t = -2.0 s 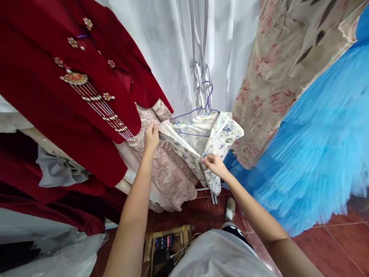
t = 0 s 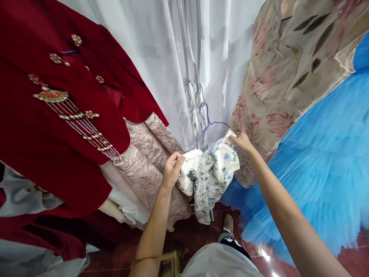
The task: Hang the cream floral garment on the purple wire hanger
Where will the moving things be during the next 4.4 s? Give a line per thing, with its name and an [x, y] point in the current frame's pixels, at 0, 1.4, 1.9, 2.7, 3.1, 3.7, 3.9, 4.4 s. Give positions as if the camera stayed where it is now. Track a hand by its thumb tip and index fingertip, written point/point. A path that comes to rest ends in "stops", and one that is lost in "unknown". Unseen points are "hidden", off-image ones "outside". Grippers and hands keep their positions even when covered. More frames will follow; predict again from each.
cream floral garment: [209, 173] [200, 233] [193, 177] [199, 171] [202, 166] [209, 178] [207, 176] [198, 169]
purple wire hanger: [209, 132] hidden hidden [195, 154] stops
right hand: [228, 137]/[233, 128] [190, 188]/[186, 192] [222, 198]/[219, 195] [203, 187]/[209, 196] [205, 183]/[207, 193] [201, 141]/[203, 150] [201, 140]/[204, 149] [200, 186]/[204, 194]

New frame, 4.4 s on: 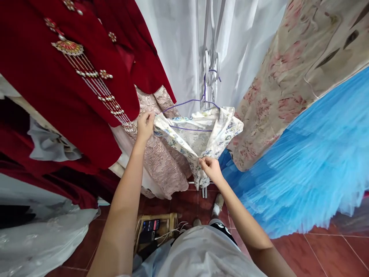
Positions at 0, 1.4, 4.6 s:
cream floral garment: [201, 144] [227, 166] [197, 142]
purple wire hanger: [196, 114] [191, 106] [210, 113]
left hand: [154, 114]/[155, 117] [223, 178]/[216, 166] [193, 151]/[198, 150]
right hand: [201, 160]/[203, 167] [221, 129]/[218, 131] [194, 137]/[198, 130]

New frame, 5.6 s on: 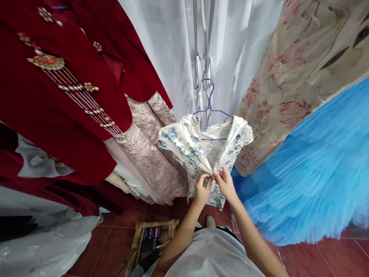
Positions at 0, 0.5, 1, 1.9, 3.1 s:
cream floral garment: [206, 154] [209, 151] [205, 147] [214, 155] [204, 181]
left hand: [210, 178]/[210, 177] [212, 175]/[213, 175] [215, 177]/[213, 179] [209, 117]/[209, 123] [213, 158]/[212, 160]
right hand: [213, 171]/[215, 170] [214, 170]/[221, 171] [204, 121]/[216, 122] [212, 124]/[220, 129] [210, 170]/[211, 170]

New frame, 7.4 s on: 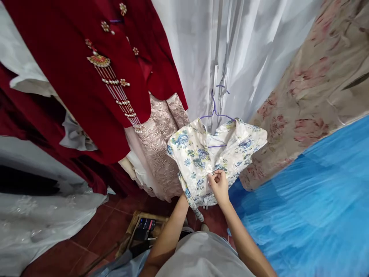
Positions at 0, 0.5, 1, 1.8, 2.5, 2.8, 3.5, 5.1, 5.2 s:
cream floral garment: [210, 159] [207, 164] [215, 158] [212, 158] [207, 155] [218, 169] [236, 193] [203, 164] [194, 189]
right hand: [209, 176]/[213, 175] [211, 185]/[215, 190] [211, 173]/[214, 183] [210, 131]/[214, 138] [196, 169]/[198, 174] [203, 176]/[205, 167] [256, 160]/[259, 162] [222, 131]/[213, 149] [204, 180]/[177, 181]

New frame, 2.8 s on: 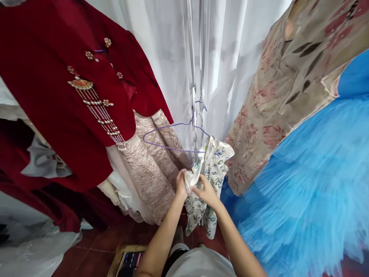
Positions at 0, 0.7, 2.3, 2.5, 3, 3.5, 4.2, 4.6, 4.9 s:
cream floral garment: [206, 177] [225, 198] [190, 173] [182, 199] [190, 176] [193, 167] [196, 170] [201, 174] [204, 168]
purple wire hanger: [183, 137] [183, 137] hidden hidden hidden [199, 138] stops
right hand: [193, 186]/[195, 177] [237, 164]/[240, 165] [203, 141]/[198, 158] [190, 188]/[165, 195] [201, 214]/[185, 202] [209, 191]/[204, 190] [201, 186]/[205, 194] [202, 193]/[206, 201] [203, 180]/[203, 186]

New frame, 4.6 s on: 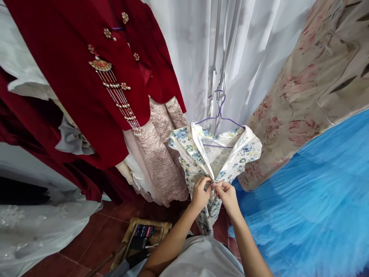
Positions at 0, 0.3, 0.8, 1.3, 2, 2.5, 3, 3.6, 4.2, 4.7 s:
cream floral garment: [212, 165] [216, 160] [211, 157] [207, 159] [205, 159] [214, 181] [214, 204] [234, 195] [196, 179] [195, 167]
left hand: [211, 184]/[212, 183] [211, 188]/[211, 191] [213, 189]/[211, 191] [214, 130]/[217, 133] unknown
right hand: [212, 183]/[216, 192] [215, 171]/[214, 177] [218, 125]/[217, 132] [215, 134]/[217, 141] [205, 169]/[207, 173] [192, 177]/[192, 164] [240, 181]/[239, 185] [263, 177]/[256, 170] [221, 150]/[221, 155] [213, 153]/[215, 160]

